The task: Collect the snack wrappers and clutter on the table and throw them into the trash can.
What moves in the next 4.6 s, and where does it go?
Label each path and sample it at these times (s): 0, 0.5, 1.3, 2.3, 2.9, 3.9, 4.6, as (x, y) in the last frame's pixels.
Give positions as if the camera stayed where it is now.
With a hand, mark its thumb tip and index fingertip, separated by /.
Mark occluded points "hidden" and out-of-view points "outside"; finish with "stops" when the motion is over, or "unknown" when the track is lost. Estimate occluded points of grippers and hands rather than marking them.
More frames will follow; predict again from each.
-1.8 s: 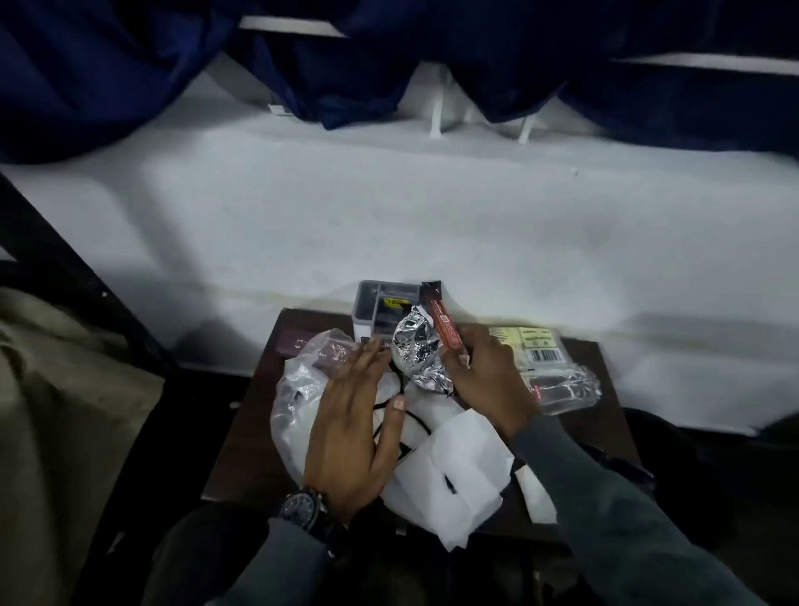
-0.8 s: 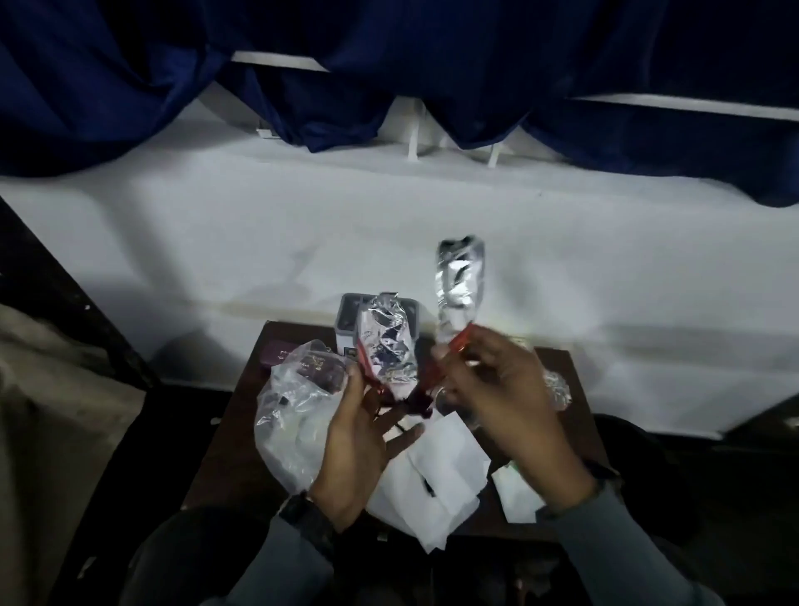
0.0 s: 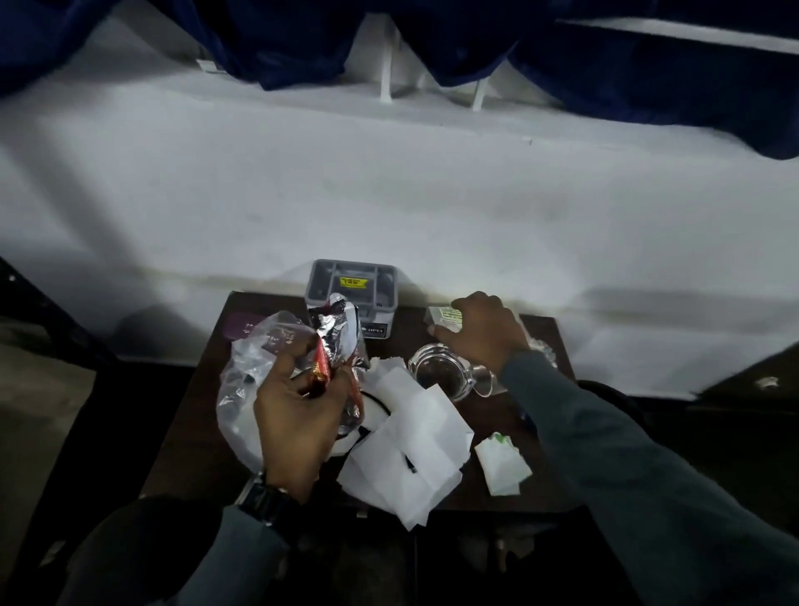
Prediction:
red and silver foil snack wrapper: (338, 350) (343, 340) (312, 350) (353, 362) (317, 360) (170, 322) (264, 320)
clear packet with yellow barcode label: (449, 321) (497, 316) (369, 344) (387, 381) (342, 361) (122, 316) (175, 313)
small white paper with green print: (502, 464) (502, 464) (502, 464) (472, 385) (383, 370) hidden hidden
crumpled clear plastic bag: (250, 381) (250, 381) (250, 381) (250, 381) (250, 381) (255, 361) (291, 273)
left hand: (346, 369)/(322, 337) (356, 366)/(334, 337) (348, 355)/(292, 320) (379, 376)/(342, 335) (362, 376)/(313, 330) (162, 361)/(111, 305) (291, 376)/(181, 293)
right hand: (433, 328)/(456, 310) (439, 316)/(442, 300) (381, 444)/(353, 422) (472, 380)/(464, 371) (373, 363)/(412, 330) (262, 370)/(283, 316) (235, 347)/(265, 330)

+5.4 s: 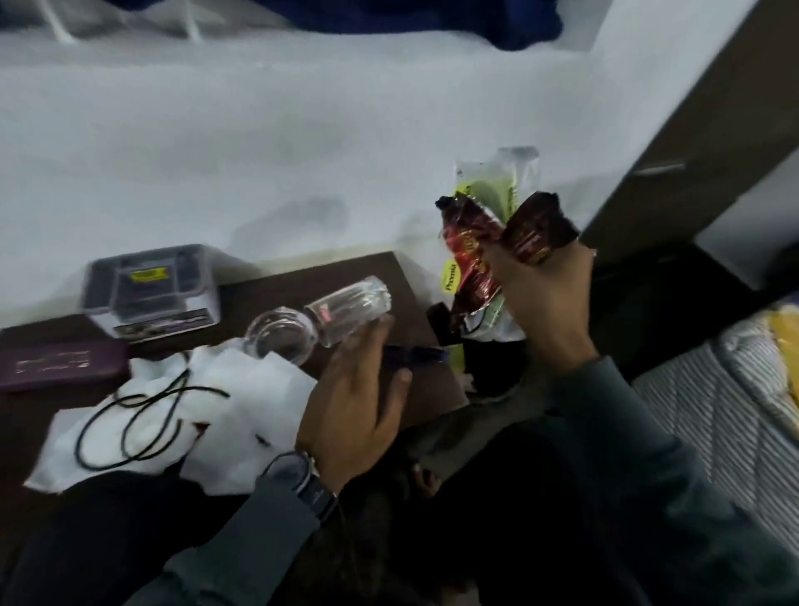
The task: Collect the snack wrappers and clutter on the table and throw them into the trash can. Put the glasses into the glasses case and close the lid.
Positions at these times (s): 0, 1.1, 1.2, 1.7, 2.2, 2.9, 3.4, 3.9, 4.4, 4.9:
red and silver foil snack wrapper: (481, 247) (440, 349) (440, 351) hidden hidden hidden hidden hidden hidden hidden
crumpled clear plastic bag: (514, 175) (453, 327) (453, 329) (445, 339) (470, 376) stops
purple glasses case: (60, 365) (60, 365) (60, 365) (60, 365) (60, 365) (60, 365) (53, 360) (35, 340) (232, 348) (280, 341)
left hand: (403, 369)/(385, 314) (395, 427)/(401, 382) (396, 426)/(401, 381) (396, 425)/(402, 379) (398, 426)/(402, 378) (158, 397)/(129, 345) outside outside (208, 387)/(193, 341) (308, 368)/(266, 309)
right hand: (482, 244)/(488, 247) (451, 359)/(465, 346) (456, 363)/(469, 342) (436, 360)/(463, 338) (456, 319)/(458, 315) (268, 329)/(256, 323) (21, 385)/(13, 353) outside (216, 402)/(179, 362) (300, 368)/(270, 323)

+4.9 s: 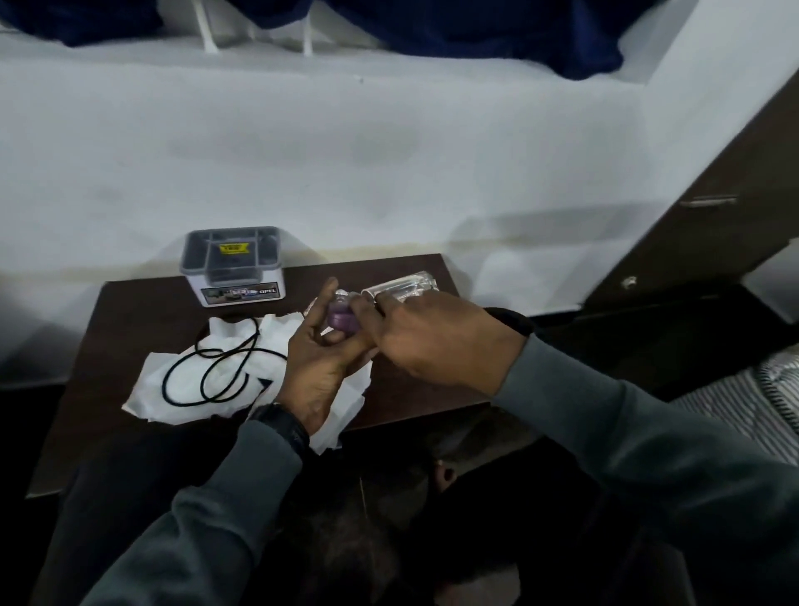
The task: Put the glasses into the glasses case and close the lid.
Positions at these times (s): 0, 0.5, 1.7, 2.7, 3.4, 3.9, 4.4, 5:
purple glasses case: (346, 315) (358, 310) (318, 291) (321, 296) (322, 287) (329, 284) (337, 285) (333, 302)
blue-framed glasses: (445, 348) (445, 348) (440, 342) (429, 303) (334, 310) (329, 308) (342, 307) hidden
left hand: (380, 332)/(343, 282) (354, 336)/(320, 284) (313, 329)/(283, 291) (315, 331)/(281, 289) (336, 335)/(297, 284) (326, 333)/(293, 284) (320, 330)/(293, 279) (318, 326)/(294, 288)
right hand: (380, 326)/(353, 290) (398, 334)/(374, 295) (445, 350)/(450, 335) (422, 319)/(421, 303) (334, 319)/(327, 295) (335, 308)/(324, 288) (355, 233)/(353, 251) (347, 299)/(328, 273)

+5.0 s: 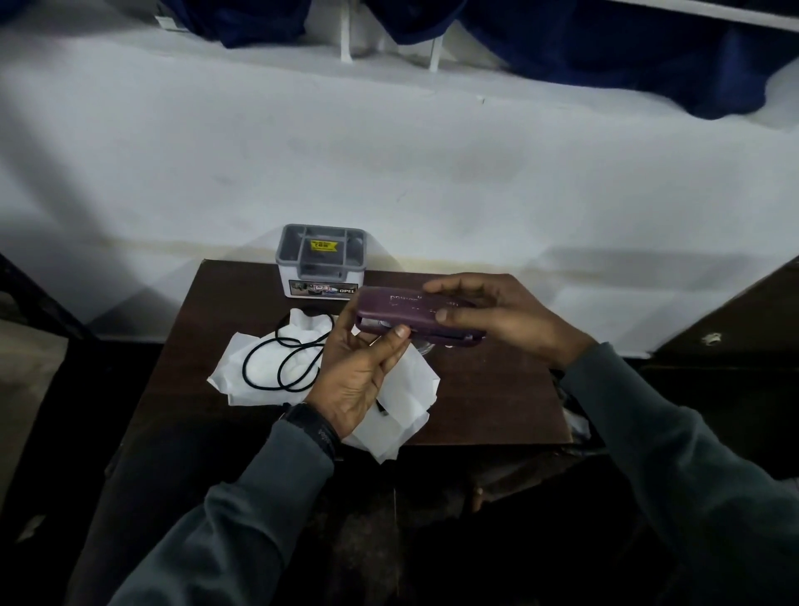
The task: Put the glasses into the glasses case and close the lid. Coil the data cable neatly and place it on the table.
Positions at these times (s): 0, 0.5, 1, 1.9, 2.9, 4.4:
purple glasses case: (418, 315) (410, 310) (406, 310) (205, 236) (247, 273) (247, 273)
black data cable: (286, 359) (286, 359) (286, 359) (286, 359) (286, 359) (318, 347)
left hand: (406, 337)/(383, 295) (384, 313)/(385, 297) (376, 313)/(385, 300) (236, 345)/(198, 306) (257, 356)/(243, 323) (291, 347)/(313, 316)
right hand: (439, 316)/(426, 287) (445, 309)/(437, 302) (439, 312)/(442, 291) (222, 265)/(207, 211) (305, 264)/(295, 251) (387, 390)/(373, 371)

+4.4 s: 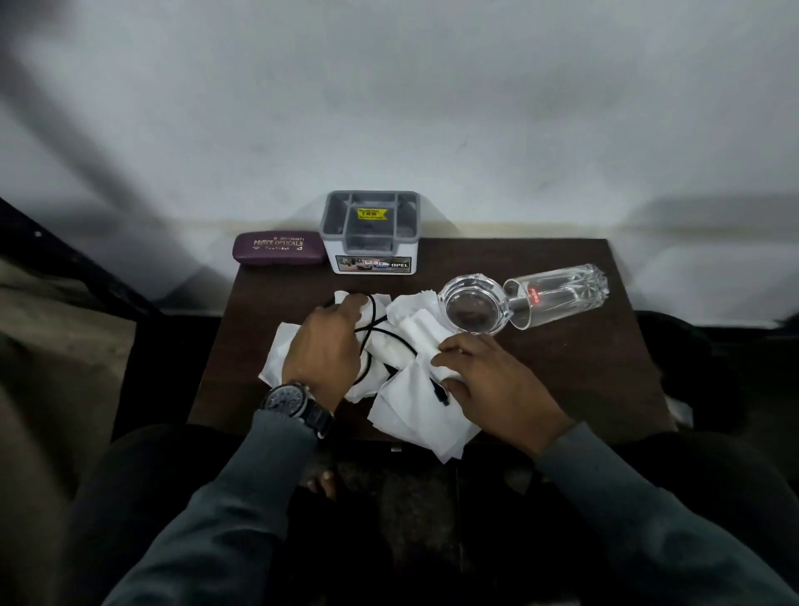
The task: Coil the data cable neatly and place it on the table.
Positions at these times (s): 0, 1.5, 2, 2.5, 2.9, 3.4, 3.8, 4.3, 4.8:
black data cable: (370, 334) (353, 273) (375, 311) hidden hidden hidden hidden hidden hidden
left hand: (340, 334)/(363, 298) (239, 166)/(149, 107) (192, 145)/(349, 233) unknown
right hand: (448, 381)/(431, 358) (350, 256)/(336, 229) (376, 141)/(333, 113) unknown

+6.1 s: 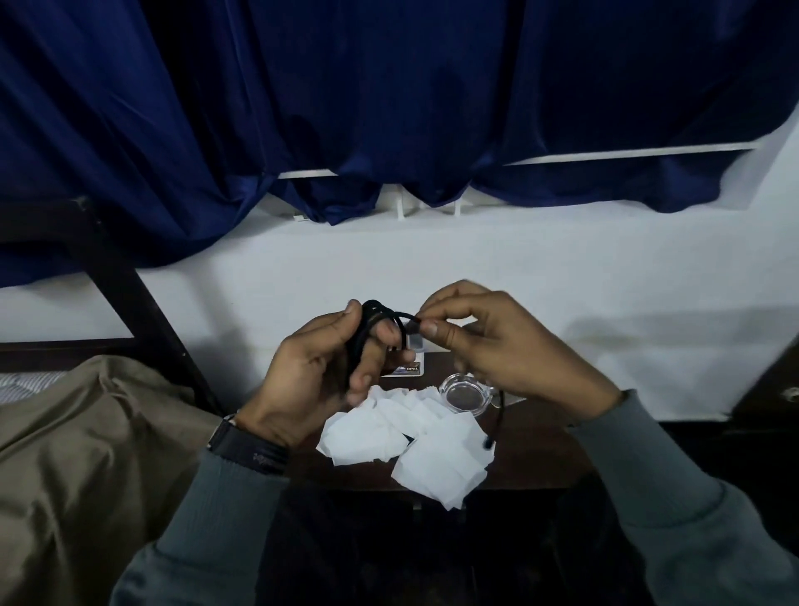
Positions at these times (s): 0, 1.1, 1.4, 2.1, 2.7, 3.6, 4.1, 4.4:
black data cable: (373, 329) (323, 302) (368, 318) (363, 312) (404, 337) (400, 408) (442, 408) (439, 417)
left hand: (359, 306)/(398, 342) (315, 278)/(340, 259) (376, 317)/(400, 305) (353, 286)/(396, 268) (401, 322)/(429, 348) (368, 318)/(397, 341) (440, 389)/(433, 361) (425, 381)/(427, 360)
right hand: (420, 326)/(411, 329) (400, 380)/(390, 394) (417, 339)/(419, 350) (405, 377)/(400, 383) (413, 357)/(412, 345) (398, 389)/(401, 334) (446, 363)/(431, 377) (443, 357)/(429, 364)

